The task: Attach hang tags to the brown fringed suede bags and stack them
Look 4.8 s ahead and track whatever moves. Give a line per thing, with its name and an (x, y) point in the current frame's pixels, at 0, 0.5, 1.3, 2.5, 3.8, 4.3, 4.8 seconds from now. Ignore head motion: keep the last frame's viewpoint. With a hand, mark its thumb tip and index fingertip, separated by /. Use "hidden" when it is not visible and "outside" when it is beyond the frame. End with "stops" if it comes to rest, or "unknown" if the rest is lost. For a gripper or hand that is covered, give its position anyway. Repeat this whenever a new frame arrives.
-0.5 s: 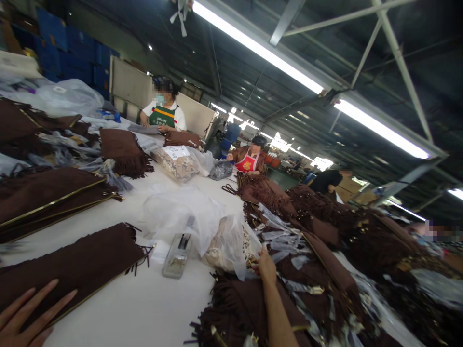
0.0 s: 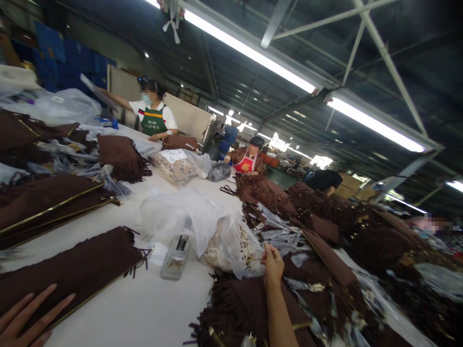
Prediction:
right hand: (268, 243)/(265, 246) (259, 243)/(256, 242) outside outside outside outside outside

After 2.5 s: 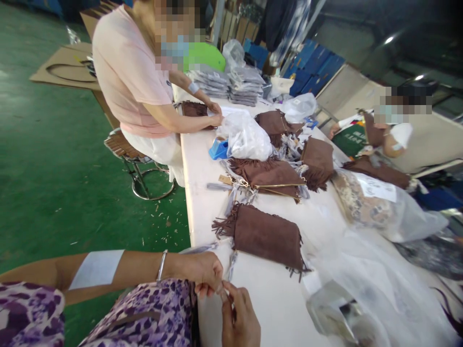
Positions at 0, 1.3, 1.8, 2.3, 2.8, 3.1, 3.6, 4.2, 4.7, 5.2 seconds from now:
kraft paper hang tag with string: (231, 304) (225, 273) (219, 280) (213, 277) (205, 272) (200, 269) (192, 264) (190, 279) (187, 279) (186, 282)
right hand: (229, 297)/(224, 288) (221, 266)/(218, 267) (214, 272)/(210, 276) (211, 269)/(207, 274) (208, 269)/(203, 273) (208, 268)/(202, 271) (213, 263)/(208, 260) (209, 254)/(205, 259) (212, 257)/(209, 260) (180, 295)/(194, 276)

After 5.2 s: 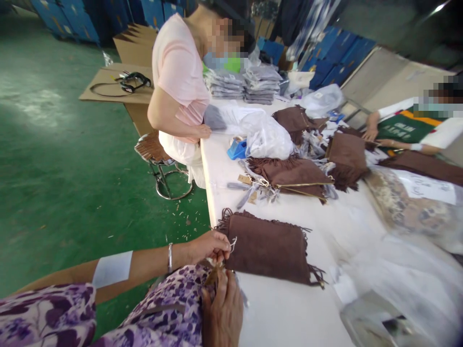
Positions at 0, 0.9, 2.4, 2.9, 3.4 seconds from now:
brown fringed suede bag: (265, 247) (265, 247) (264, 247) (270, 258) (279, 263)
kraft paper hang tag with string: (213, 277) (232, 258) hidden hidden hidden
left hand: (231, 250)/(228, 252) (230, 265)/(240, 258) (235, 261)/(248, 248) (240, 241)/(246, 242) (261, 238)/(262, 238)
right hand: (208, 288)/(220, 272) (234, 260)/(229, 263) (276, 275)/(279, 275) (279, 274)/(273, 266) (295, 273)/(287, 265)

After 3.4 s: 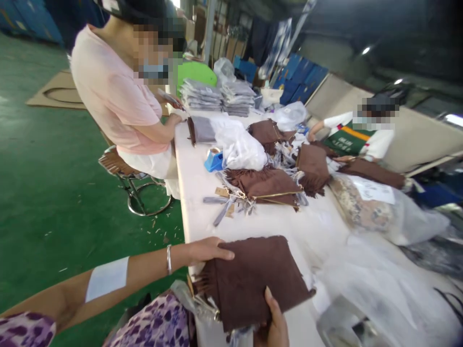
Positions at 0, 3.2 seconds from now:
left hand: (236, 256)/(238, 256) (222, 293)/(225, 286)

